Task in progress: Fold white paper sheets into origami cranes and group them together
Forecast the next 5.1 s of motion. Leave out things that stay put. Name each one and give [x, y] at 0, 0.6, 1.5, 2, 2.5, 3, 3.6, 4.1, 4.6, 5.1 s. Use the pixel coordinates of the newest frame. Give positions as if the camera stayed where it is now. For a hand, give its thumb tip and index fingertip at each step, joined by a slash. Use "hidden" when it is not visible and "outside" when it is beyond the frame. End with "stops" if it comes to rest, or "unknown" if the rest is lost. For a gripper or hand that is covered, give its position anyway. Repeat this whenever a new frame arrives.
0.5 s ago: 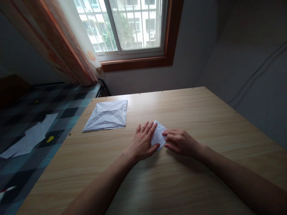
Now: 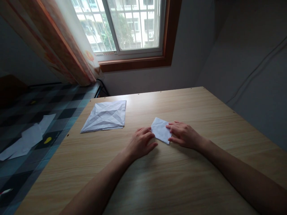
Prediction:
small folded white origami paper: [161, 130] [158, 134] [158, 134] [158, 134] [158, 134] [158, 133] [158, 133] [157, 132] stops
left hand: [156, 143]/[155, 139] [160, 151]/[159, 139] [159, 149]/[158, 139] [159, 149]/[159, 139] [159, 148]/[158, 139] [159, 148]/[158, 141] [159, 148]/[158, 141] [151, 141]/[151, 139] [149, 136]/[148, 141] [151, 140]/[153, 140]
right hand: [169, 139]/[167, 132] [168, 141]/[164, 138] [166, 141]/[165, 139] [167, 141]/[165, 139] [169, 139]/[165, 140] [166, 140]/[167, 141] [167, 139]/[167, 141] [166, 138]/[164, 140] [158, 144]/[157, 141] [152, 149]/[151, 138]

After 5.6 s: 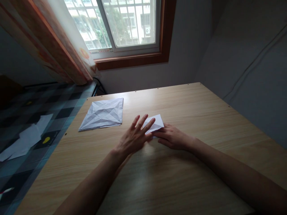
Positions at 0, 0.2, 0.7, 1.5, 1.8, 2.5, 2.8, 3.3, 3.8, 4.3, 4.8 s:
small folded white origami paper: [154, 126] [154, 126] [153, 129] [153, 128] [152, 126] [151, 127] [152, 126] [152, 126] [154, 135] [154, 135] [150, 134]
left hand: [148, 137]/[152, 134] [148, 136]/[153, 134] [150, 136]/[150, 136] [149, 131]/[149, 122] [147, 130]/[148, 113] [143, 121]/[144, 122] [141, 120]/[142, 121] [148, 125]/[145, 128] [151, 129]/[149, 132] [148, 131]/[146, 133] [145, 129]/[142, 131]
right hand: [158, 141]/[152, 136] [160, 140]/[152, 137] [161, 140]/[158, 140] [161, 132]/[164, 133] [158, 136]/[151, 134] [159, 135]/[148, 131] [159, 133]/[148, 128] [160, 136]/[149, 132] [149, 131]/[148, 121] [150, 122]/[149, 123] [155, 133]/[150, 121]

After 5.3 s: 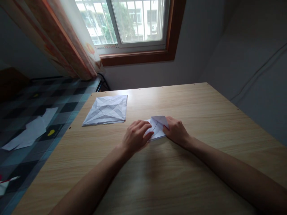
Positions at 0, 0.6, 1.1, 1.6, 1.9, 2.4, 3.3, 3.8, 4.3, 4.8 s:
left hand: [153, 132]/[151, 129] [150, 150]/[156, 136] [146, 138]/[150, 138] [139, 142]/[147, 140] [139, 142]/[146, 141] [150, 154]/[154, 137] [152, 163]/[158, 137] stops
right hand: [166, 126]/[162, 124] [166, 141]/[159, 140] [164, 135]/[161, 136] [158, 134]/[164, 137] [156, 129]/[161, 133] [158, 127]/[159, 131] [169, 120]/[164, 119] [170, 114]/[171, 119] [170, 111]/[170, 115] [174, 108]/[170, 109]

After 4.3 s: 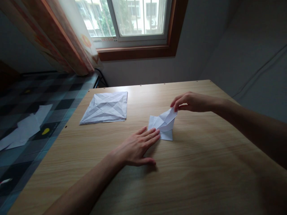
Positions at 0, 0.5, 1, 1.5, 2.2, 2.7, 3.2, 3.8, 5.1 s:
small folded white origami paper: [163, 125] [164, 124] [161, 121] [163, 129] [166, 130] [166, 130] [166, 129] [162, 129] [163, 132]
left hand: [156, 165]/[162, 137] [157, 165]/[162, 137] [166, 160]/[163, 134] [158, 133]/[161, 122] [164, 140]/[164, 125] [164, 139]/[164, 125] [164, 140]/[164, 125] [154, 127]/[152, 121] [149, 128]/[155, 127]
right hand: [175, 109]/[175, 113] [180, 106]/[175, 107] [168, 116]/[168, 109] [162, 120]/[159, 116] [162, 116]/[155, 112] [166, 119]/[158, 112] [163, 113]/[157, 108] [166, 124]/[164, 112] [172, 126]/[166, 128]

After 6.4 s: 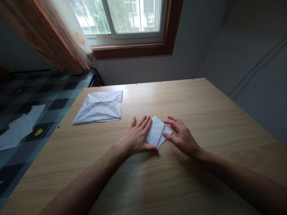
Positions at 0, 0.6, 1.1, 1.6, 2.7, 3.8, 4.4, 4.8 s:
small folded white origami paper: [158, 131] [156, 128] [156, 125] [153, 128] [157, 126] [157, 125] stops
left hand: [159, 152]/[153, 121] [159, 146]/[152, 115] [150, 129]/[152, 129] [149, 131]/[151, 121] [154, 141]/[148, 117] [154, 140]/[149, 121] [154, 141]/[149, 121] [155, 140]/[149, 116]
right hand: [164, 135]/[163, 124] [156, 133]/[155, 129] [161, 130]/[159, 131] [149, 135]/[149, 119] [162, 137]/[162, 116] [163, 136]/[159, 121] [169, 130]/[161, 124] [161, 128]/[162, 130]

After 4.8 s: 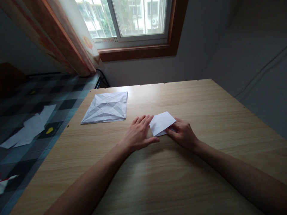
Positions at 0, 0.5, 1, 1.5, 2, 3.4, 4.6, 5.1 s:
small folded white origami paper: [161, 124] [159, 123] [158, 123] [160, 123] [160, 124] [156, 120] [164, 118] [164, 117]
left hand: [159, 141]/[153, 116] [160, 139]/[154, 115] [160, 140]/[155, 113] [156, 133]/[157, 129] [154, 131]/[153, 130] [150, 122]/[142, 103] [161, 136]/[159, 132] [161, 136]/[161, 124]
right hand: [165, 129]/[167, 131] [161, 138]/[156, 130] [161, 138]/[155, 128] [162, 139]/[155, 132] [167, 136]/[167, 135] [165, 131]/[156, 130] [166, 130]/[158, 124] [164, 134]/[159, 133]

